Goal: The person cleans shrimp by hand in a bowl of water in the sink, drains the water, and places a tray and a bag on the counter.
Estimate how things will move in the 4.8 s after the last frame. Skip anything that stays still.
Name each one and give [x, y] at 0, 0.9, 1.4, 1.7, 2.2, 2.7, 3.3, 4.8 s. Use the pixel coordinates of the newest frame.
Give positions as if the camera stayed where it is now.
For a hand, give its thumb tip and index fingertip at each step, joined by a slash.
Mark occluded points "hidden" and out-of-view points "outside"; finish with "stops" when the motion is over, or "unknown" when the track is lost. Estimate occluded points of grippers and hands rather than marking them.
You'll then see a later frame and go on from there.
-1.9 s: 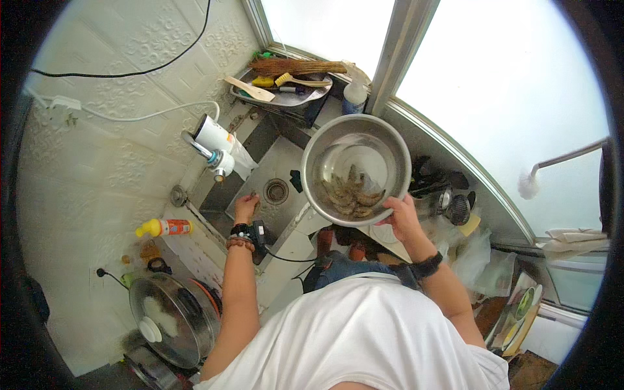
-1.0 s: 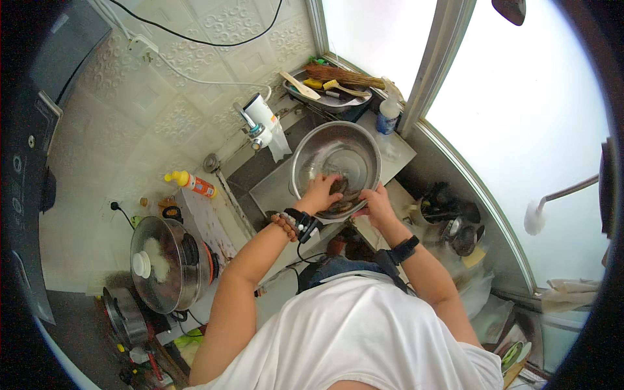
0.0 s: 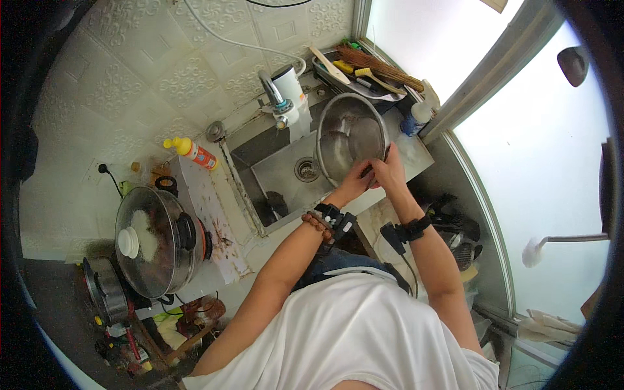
stainless steel bowl: [352, 139] [347, 109] [341, 106] [342, 106] [383, 162] [380, 203] [390, 188] [390, 188]
bunch of raw shrimp: [367, 172] hidden hidden hidden [355, 179] [353, 203] [378, 165] hidden
left hand: [377, 171]/[380, 167] [380, 155]/[382, 148] [381, 151]/[384, 143] [380, 150]/[382, 142] [350, 145]/[348, 131] [238, 283]/[230, 273] [236, 345]/[240, 350] [313, 323]/[313, 318]
right hand: [375, 160]/[381, 148] [366, 142]/[382, 112] [362, 139]/[378, 108] [360, 141]/[376, 109] [394, 194]/[388, 193] [383, 227]/[379, 223] [395, 218]/[389, 215] outside

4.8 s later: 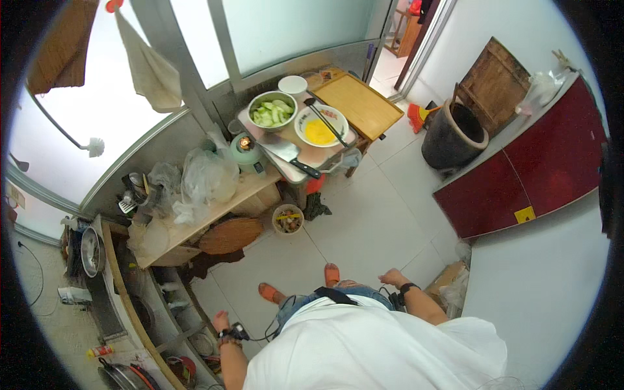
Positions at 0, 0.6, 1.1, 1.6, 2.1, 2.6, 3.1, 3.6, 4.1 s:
rectangular wooden tray: [359, 104] [359, 104] [359, 104] [354, 110] [370, 102] [381, 131] [339, 249] [332, 237] [340, 253]
left hand: [225, 313]/[223, 311] [265, 254]/[264, 257] [287, 249]/[283, 251] [325, 293]/[325, 297] [368, 297]/[362, 298] [335, 250]/[330, 246] [312, 281]/[311, 273] [302, 263]/[299, 257] [318, 284]/[316, 278]
right hand: [379, 277]/[384, 282] [425, 249]/[422, 247] [424, 147]/[423, 146] [386, 111]/[387, 119] [400, 102]/[398, 105] [429, 118]/[416, 115] [366, 211]/[365, 217] [361, 206]/[361, 215] [360, 217]/[365, 225]

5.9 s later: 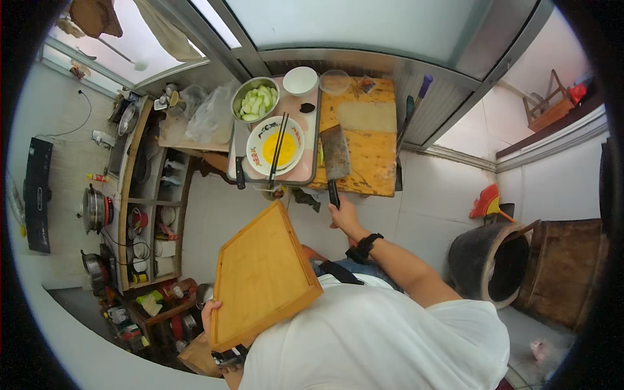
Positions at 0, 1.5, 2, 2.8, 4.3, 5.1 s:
rectangular wooden tray: [261, 276] [375, 182] [364, 158] [356, 149] [351, 139] [351, 139]
dark rectangular cleaver: [334, 158] hidden [322, 206] [322, 206] hidden hidden
beige hand towel: [171, 34] [171, 34] [171, 34] [171, 34] [171, 34] [157, 47]
left hand: [217, 303]/[228, 291] [339, 192]/[340, 172] [330, 197]/[330, 192] [237, 235]/[241, 228] [132, 172]/[136, 168] [138, 63]/[140, 46]
right hand: [330, 205]/[336, 206] [424, 205]/[418, 204] [401, 183]/[399, 178] [395, 171]/[398, 170] [195, 79]/[203, 71] [109, 64]/[116, 49]

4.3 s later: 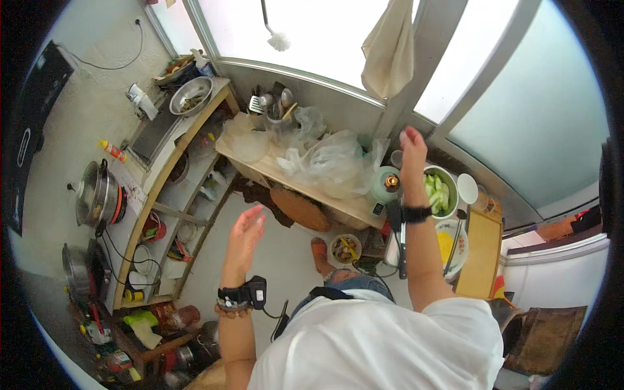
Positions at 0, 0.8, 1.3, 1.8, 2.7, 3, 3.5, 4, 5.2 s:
beige hand towel: [389, 51] [411, 70] [334, 42] [381, 57] stops
large translucent plastic bag: [333, 164] [333, 164] [333, 164] [333, 164] [361, 180] [342, 160] [327, 180] [273, 186] [226, 202]
plastic bag with green print: [306, 125] [306, 125] [306, 125] [306, 125] [306, 125] [288, 133] [274, 174] [249, 203] [220, 219]
crumpled white tissue: [290, 162] [290, 162] [290, 162] [290, 162] [290, 153] [269, 160] [248, 183] hidden hidden
left hand: [261, 220]/[260, 210] [384, 65]/[391, 42] [368, 60]/[379, 42] [285, 148]/[289, 141] [282, 147]/[281, 148] [258, 151]/[259, 153] [255, 170]/[258, 170] [254, 206]/[260, 203] [220, 229]/[226, 228]
right hand: [403, 136]/[407, 130] [342, 15]/[358, 4] [341, 12]/[337, 9] [331, 151]/[335, 147] [361, 187]/[364, 185] [361, 164]/[365, 165] [339, 180]/[336, 178] [255, 198]/[255, 194] [241, 151]/[239, 148]

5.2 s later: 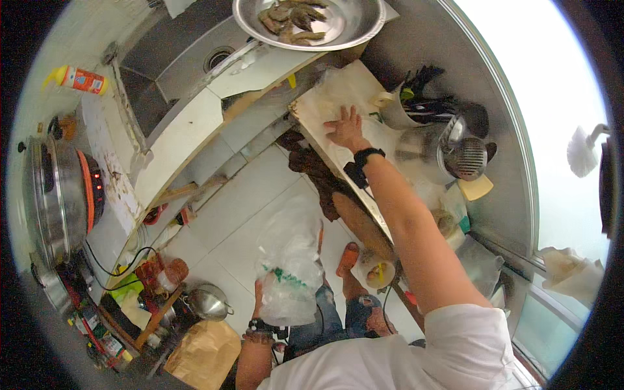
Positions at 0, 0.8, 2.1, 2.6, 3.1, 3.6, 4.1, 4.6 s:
large translucent plastic bag: [291, 229] [294, 236] [336, 258] [385, 358] [392, 357] [394, 355] [424, 313] [435, 287]
plastic bag with green print: [288, 281] [298, 276] [354, 294] [378, 389] [386, 375] [393, 367] [424, 315] hidden
crumpled white tissue: hidden hidden hidden [346, 377] [368, 371] [374, 372] hidden hidden
small clear plastic bag: [339, 102] [392, 85] [349, 253] [406, 367] [403, 361] hidden hidden hidden
round translucent plastic lid: hidden [395, 139] [366, 164] stops
left hand: [278, 281]/[284, 274] [280, 274]/[279, 254] [319, 265]/[319, 255] [367, 368]/[368, 357] [376, 362]/[382, 358] [385, 359]/[383, 351] [390, 338]/[389, 329] [336, 347]/[333, 340]
right hand: [332, 132]/[330, 121] [413, 99]/[411, 95] [382, 325]/[388, 315] [380, 378]/[395, 360] [379, 373]/[379, 363] [380, 371]/[376, 366] [416, 323]/[417, 318] [426, 281]/[433, 274]

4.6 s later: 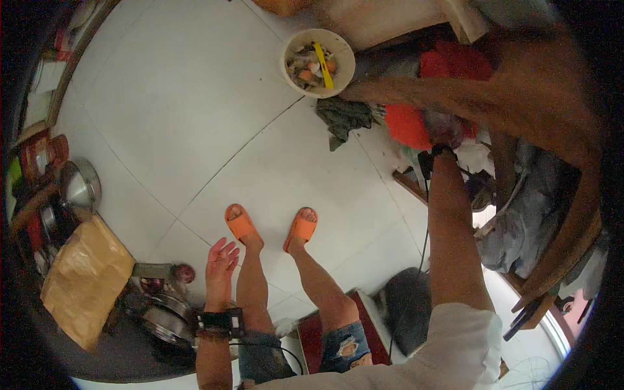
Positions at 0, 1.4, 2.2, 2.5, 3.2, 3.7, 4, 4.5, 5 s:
right hand: [426, 111]/[438, 102] [364, 325]/[379, 301] unknown

